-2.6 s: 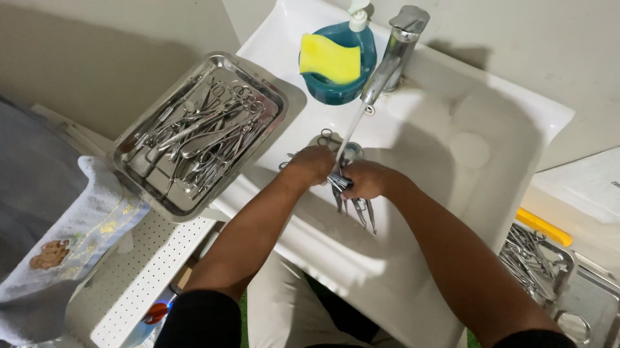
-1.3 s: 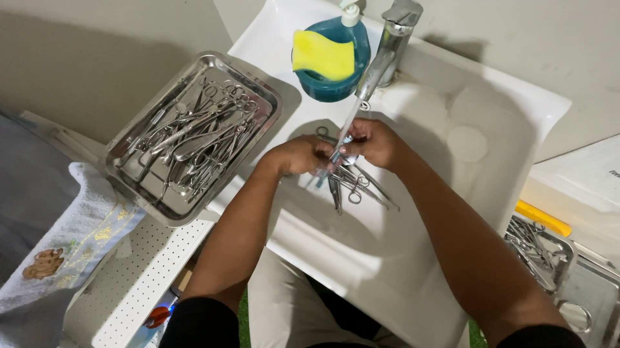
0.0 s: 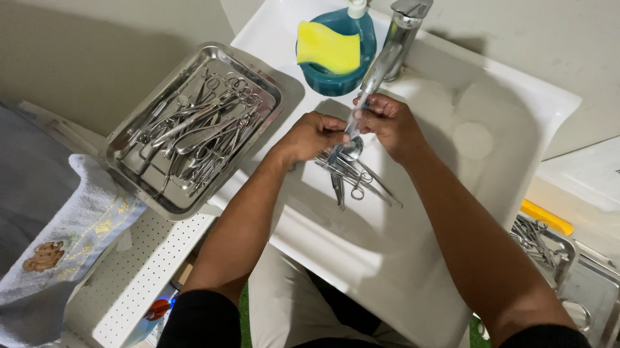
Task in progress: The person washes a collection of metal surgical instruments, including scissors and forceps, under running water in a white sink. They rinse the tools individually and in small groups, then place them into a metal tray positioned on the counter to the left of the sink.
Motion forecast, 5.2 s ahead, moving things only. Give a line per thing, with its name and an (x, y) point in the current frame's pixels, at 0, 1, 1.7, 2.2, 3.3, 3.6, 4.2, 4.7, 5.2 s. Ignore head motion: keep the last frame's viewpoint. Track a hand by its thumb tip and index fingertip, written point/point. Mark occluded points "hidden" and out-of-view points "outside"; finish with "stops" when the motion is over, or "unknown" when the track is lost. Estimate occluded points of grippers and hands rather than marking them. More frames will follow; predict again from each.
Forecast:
flat steel tweezers bunch: (349, 130) (339, 121) (347, 128) (345, 129) (200, 106) (211, 107) (204, 121) stops
steel ring-handled forceps: hidden hidden hidden hidden hidden hidden (337, 173) (335, 155) (338, 146)
left hand: (348, 141)/(348, 135) (345, 134)/(343, 130) (346, 134)/(344, 123) (347, 134)/(343, 127) (206, 113)/(206, 102) (205, 122)/(206, 111) (321, 158)/(320, 159) (328, 140)/(333, 137) (343, 137)/(344, 130)
right hand: (357, 114)/(356, 105) (347, 137)/(345, 139) (338, 158)/(332, 157) (339, 158)/(334, 158) (347, 176)/(353, 168) (349, 175)/(355, 169) (346, 187)/(348, 175) (335, 158)/(337, 163) (340, 153)/(334, 150)

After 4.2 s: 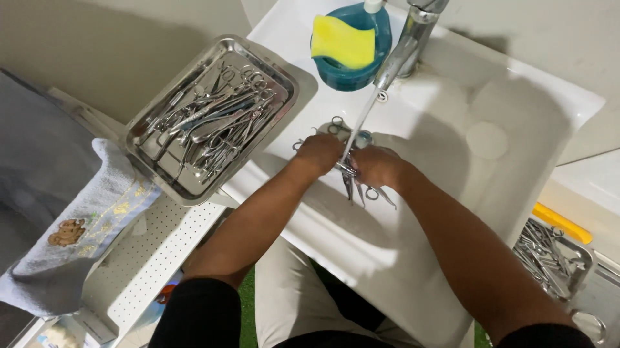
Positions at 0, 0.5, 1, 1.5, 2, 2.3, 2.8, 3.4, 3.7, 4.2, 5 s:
steel ring-handled forceps: (347, 169) (346, 150) (349, 141) (348, 151) (351, 144) (354, 143) (355, 141) (356, 139) (355, 133) (345, 123) (212, 100)
slim steel hooked instrument: hidden hidden hidden hidden hidden hidden hidden (395, 184) (395, 184) (395, 184) (367, 162)
left hand: (332, 154)/(331, 154) (339, 135)/(345, 132) (355, 133)/(356, 126) (355, 165)/(352, 165) (348, 156)/(345, 153) (351, 155)/(348, 148) (359, 155)/(342, 151) (349, 155)/(351, 146) (348, 148)/(351, 141) (345, 135)/(348, 126) (222, 107)/(232, 88)
right hand: (356, 183)/(357, 171) (346, 153)/(348, 158) (351, 148)/(345, 146) (349, 146)/(347, 148) (352, 136)/(366, 137) (361, 132)/(363, 130) (365, 133)/(361, 133) (362, 129)/(354, 128) (362, 128)/(354, 125) (360, 126)/(359, 130) (379, 161)/(374, 162)

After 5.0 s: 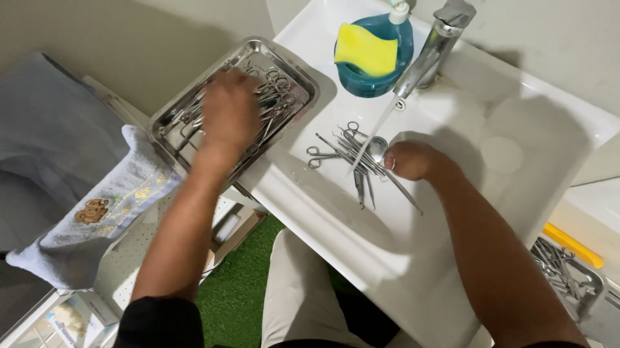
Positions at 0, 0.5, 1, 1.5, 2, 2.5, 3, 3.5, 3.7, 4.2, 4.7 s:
slim steel hooked instrument: (386, 164) (378, 135) (379, 132) (380, 134) (383, 130) (311, 72) (243, 84) hidden hidden hidden hidden
left hand: (250, 104)/(262, 86) (366, 154)/(368, 142) (373, 142)/(372, 135) (367, 144)/(374, 136) (365, 143)/(373, 136) (298, 93)/(298, 74) (242, 98)/(240, 93) (272, 98)/(250, 68) (261, 88)/(247, 64) (277, 124)/(251, 72) (364, 131)/(359, 119)
right hand: (397, 164)/(391, 165) (386, 130)/(383, 120) (388, 123)/(386, 120) (387, 123)/(387, 122) (388, 124)/(385, 120) (393, 120)/(394, 118) (381, 129)/(375, 110) (377, 130)/(375, 118) (376, 129)/(375, 119) (376, 132)/(376, 123) (380, 128)/(380, 128)

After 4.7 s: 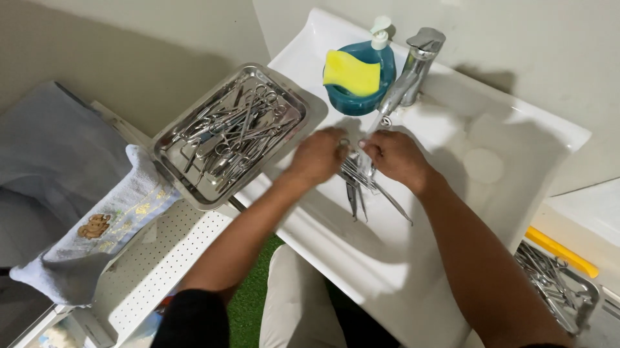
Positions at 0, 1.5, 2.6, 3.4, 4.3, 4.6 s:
long curved steel probe: (387, 197) (387, 197) (398, 206) (363, 156) (364, 152) (337, 146)
left hand: (348, 148)/(344, 138) (364, 152)/(364, 151) (344, 165)/(339, 160) (355, 179)/(347, 175) (358, 169)/(358, 161) (330, 158)/(331, 148)
right hand: (363, 146)/(363, 145) (361, 147)/(360, 139) (376, 192)/(383, 183) (365, 153)/(364, 147) (368, 152)/(368, 146) (352, 170)/(352, 163)

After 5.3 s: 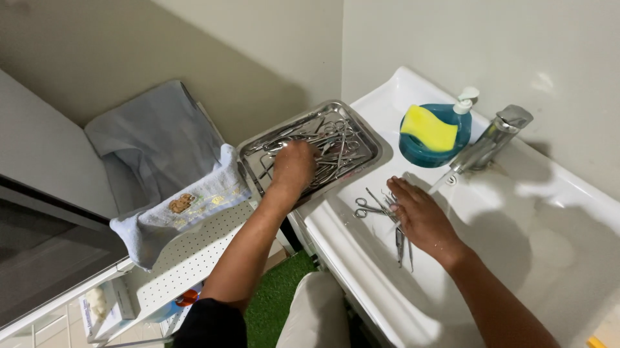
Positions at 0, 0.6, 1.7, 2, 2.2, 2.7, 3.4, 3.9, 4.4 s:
bunch of steel clamps: (392, 205) (405, 214) (419, 209) (425, 196) (427, 197) (421, 202) (415, 207) (423, 202) (426, 197)
left hand: (311, 160)/(318, 155) (391, 196)/(393, 195) (397, 215)/(405, 209) (399, 214)/(410, 204) (403, 216)/(408, 206) (407, 220)/(407, 215) (407, 224)/(416, 219) (419, 214)/(420, 212) (421, 212)/(421, 203)
right hand: (392, 208)/(388, 183) (408, 233)/(410, 223) (429, 208)/(428, 203) (436, 204)/(449, 188) (431, 206)/(433, 200) (431, 192)/(433, 193) (425, 194)/(421, 195) (436, 183)/(431, 183) (437, 188)/(431, 184)

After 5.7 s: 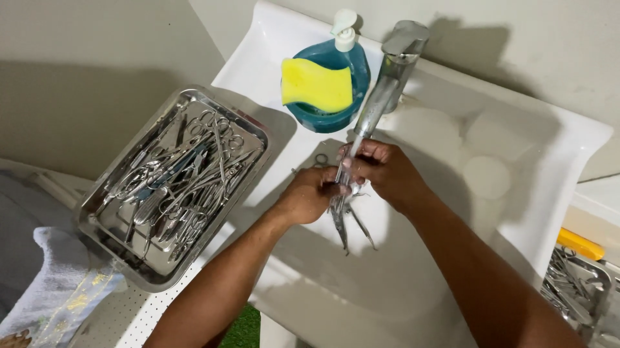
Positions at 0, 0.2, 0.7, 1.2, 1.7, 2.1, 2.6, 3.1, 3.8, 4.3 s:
bunch of steel clamps: (344, 176) (346, 169) (336, 170) (326, 161) (302, 147) (274, 131) (199, 169) hidden hidden hidden
steel surgical scissors: hidden hidden hidden hidden (312, 200) (312, 200) (312, 200) (312, 200) (332, 207) (342, 196)
left hand: (339, 192)/(351, 185) (348, 187)/(350, 183) (342, 180)/(344, 176) (333, 172)/(337, 161) (313, 157)/(313, 144) (279, 144)/(280, 126) (199, 183)/(204, 161) (268, 180)/(263, 170) (318, 202)/(318, 204) (303, 199)/(307, 199)
right hand: (347, 164)/(341, 157) (354, 161)/(345, 148) (342, 204)/(337, 196) (356, 202)/(359, 194) (358, 202)/(360, 191) (357, 203)/(360, 191) (356, 203)/(358, 192) (346, 202)/(348, 198) (353, 211)/(349, 208) (382, 205)/(379, 197)

